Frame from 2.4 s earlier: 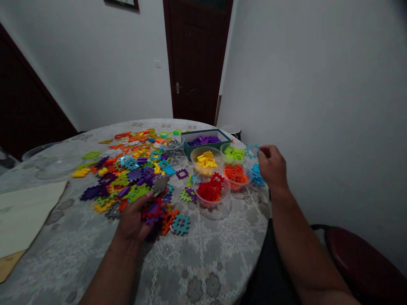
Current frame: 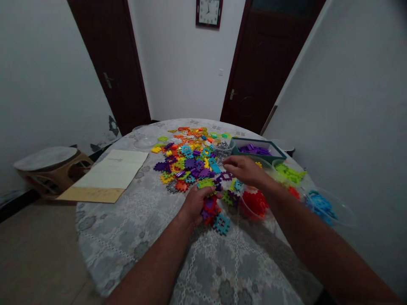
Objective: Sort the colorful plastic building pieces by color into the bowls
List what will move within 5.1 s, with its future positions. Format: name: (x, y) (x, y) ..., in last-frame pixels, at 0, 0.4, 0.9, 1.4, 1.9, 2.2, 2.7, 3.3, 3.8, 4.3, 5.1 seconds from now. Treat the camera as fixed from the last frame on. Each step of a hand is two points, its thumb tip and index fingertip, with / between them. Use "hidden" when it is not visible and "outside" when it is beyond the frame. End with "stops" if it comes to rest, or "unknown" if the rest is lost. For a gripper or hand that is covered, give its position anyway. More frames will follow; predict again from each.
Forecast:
small purple frame piece: hidden (219, 184) (255, 180) hidden hidden hidden hidden hidden hidden hidden hidden
lime green square piece: (205, 183) (207, 183) (206, 182) (213, 188) (217, 197) (242, 183) (285, 166) hidden hidden hidden hidden
blue window piece: hidden hidden hidden hidden hidden (213, 192) (213, 192) (217, 198) (237, 187) (298, 178) hidden
red square frame piece: (209, 206) (209, 206) (209, 205) (211, 207) (213, 214) (212, 211) (210, 210) (212, 214) (213, 214) (208, 197) (212, 198)
purple square piece: hidden hidden hidden hidden hidden hidden (204, 215) (209, 218) (210, 218) (203, 205) (208, 208)
left hand: (216, 188)/(216, 187) (218, 189)/(219, 185) (219, 189)/(216, 191) (208, 175)/(219, 188) (212, 180)/(223, 200) (209, 176)/(224, 189) (212, 179)/(223, 185) (213, 179)/(228, 190) (215, 179)/(229, 193) (205, 174)/(216, 181) (207, 173)/(218, 184)
right hand: (226, 165)/(222, 165) (223, 180)/(217, 180) (260, 173)/(258, 174) (268, 150)/(265, 146) (224, 195)/(219, 191) (252, 186)/(248, 182) (296, 168)/(291, 163) (247, 198)/(237, 192) (246, 195)/(237, 192) (305, 181)/(299, 181) (296, 190)/(286, 182)

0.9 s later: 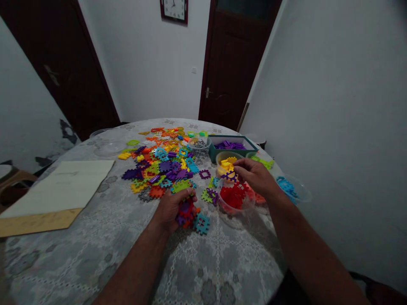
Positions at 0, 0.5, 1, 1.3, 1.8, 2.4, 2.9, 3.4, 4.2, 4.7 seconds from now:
lime green square piece: (181, 186) (189, 191) (193, 200) (217, 181) (256, 159) hidden hidden hidden hidden hidden
blue window piece: hidden hidden hidden (189, 195) (189, 195) (194, 201) (212, 187) (267, 169) hidden hidden
red square frame piece: (186, 209) (187, 211) (190, 218) (188, 216) (188, 215) (190, 219) (191, 218) (184, 201) (189, 202) (194, 201)
purple square piece: hidden hidden hidden hidden (182, 221) (186, 223) (187, 223) (179, 211) (185, 213) (187, 211)
left hand: (195, 191)/(193, 194) (182, 178)/(196, 190) (186, 183)/(201, 202) (184, 179)/(200, 191) (187, 181)/(200, 186) (188, 182)/(205, 190) (190, 181)/(206, 194) (179, 177)/(192, 184) (181, 176)/(194, 186) (183, 179)/(198, 189)
right hand: (234, 169)/(232, 170) (240, 146)/(238, 142) (200, 196)/(195, 194) (227, 183)/(223, 180) (265, 160)/(261, 156) (222, 196)/(212, 191) (221, 193)/(213, 192) (272, 171)/(268, 172) (264, 181)/(256, 174) (199, 220)/(190, 216)

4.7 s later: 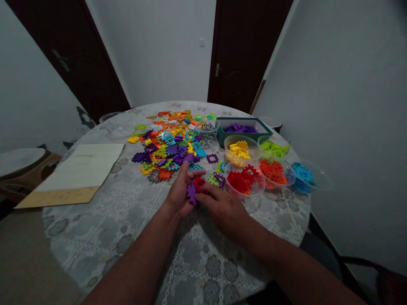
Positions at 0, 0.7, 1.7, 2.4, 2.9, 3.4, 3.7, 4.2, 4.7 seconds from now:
red square frame piece: (199, 185) (241, 165) hidden hidden hidden hidden hidden hidden hidden
purple square piece: (192, 193) (198, 185) (233, 157) hidden hidden hidden hidden hidden hidden
purple curved piece: hidden hidden (201, 189) (192, 187) (236, 128) hidden hidden hidden hidden
orange triangular piece: (198, 198) (198, 198) (198, 198) (198, 198) (198, 198) (198, 198) (197, 193) (197, 189) (196, 189)
left hand: (187, 163)/(203, 172) (193, 178)/(202, 169) (206, 187)/(208, 167) (197, 172)/(197, 159) (181, 167)/(179, 160) (183, 173)/(183, 164) (197, 202)/(189, 180) (197, 197)/(192, 185) (196, 195)/(190, 188)
right hand: (204, 203)/(195, 199) (250, 171)/(241, 164) (238, 153)/(235, 156) (195, 188)/(189, 181) (239, 131)/(239, 126) (211, 214)/(206, 196) (209, 210)/(205, 198) (204, 208)/(202, 197) (205, 208)/(202, 198)

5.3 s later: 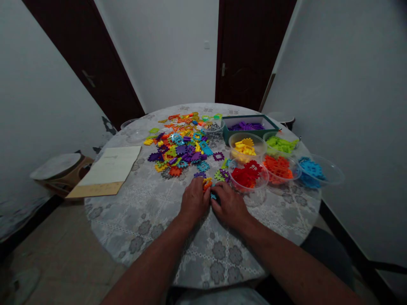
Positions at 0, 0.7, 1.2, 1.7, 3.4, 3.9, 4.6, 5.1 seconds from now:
teal square piece: (214, 195) (213, 193) (214, 194) (228, 190) (316, 169) stops
orange triangular piece: (207, 186) (204, 184) (202, 184) hidden hidden (218, 167) (224, 173) (221, 172)
small yellow piece: (207, 181) (205, 179) (204, 178) hidden hidden (220, 163) (231, 170) (253, 148)
right hand: (213, 199)/(210, 191) (215, 200)/(210, 190) (215, 201)/(211, 190) (231, 201)/(227, 184) (239, 175)/(237, 176) (228, 169)/(221, 158) (236, 171)/(229, 162) (253, 151)/(251, 143)

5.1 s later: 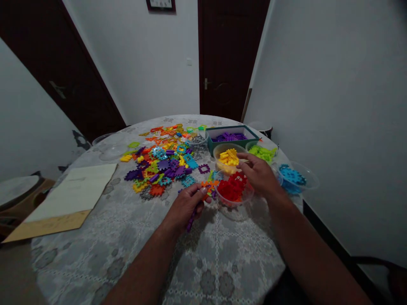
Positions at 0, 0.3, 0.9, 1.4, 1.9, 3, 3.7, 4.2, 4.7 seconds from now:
bunch of purple pieces: (190, 222) (191, 223) (189, 202) (192, 194) (204, 191) (227, 133) hidden hidden hidden
left hand: (209, 188)/(207, 196) (209, 188)/(209, 199) (186, 175)/(195, 181) (189, 183)/(196, 180) (200, 183)/(200, 172) (191, 185)/(190, 179) (203, 196)/(204, 179) (195, 195)/(191, 181) (180, 187)/(175, 181)
right hand: (238, 164)/(235, 156) (217, 186)/(212, 185) (258, 166)/(252, 162) (197, 216)/(191, 218) (210, 197)/(205, 194) (226, 132)/(225, 127) (187, 178)/(191, 172) (182, 174)/(185, 180) (187, 192)/(185, 185)

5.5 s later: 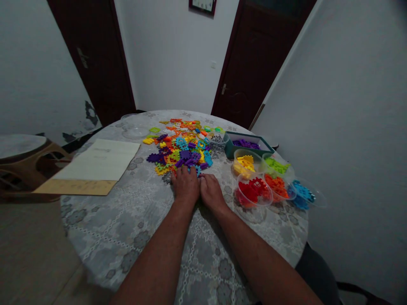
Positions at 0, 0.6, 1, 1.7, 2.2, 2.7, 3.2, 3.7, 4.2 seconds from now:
left hand: (196, 176)/(194, 171) (179, 165)/(166, 159) (180, 163)/(167, 162) (191, 161)/(189, 162) (190, 155)/(187, 157) (192, 158)/(188, 160) (196, 161)/(191, 159) (198, 162)/(193, 158) (201, 162)/(193, 159)
right hand: (203, 178)/(198, 177) (208, 154)/(208, 153) (198, 154)/(201, 155) (196, 160)/(192, 167) (190, 164)/(189, 161) (189, 166)/(189, 164) (197, 161)/(192, 152) (199, 161)/(195, 148) (200, 160)/(198, 156)

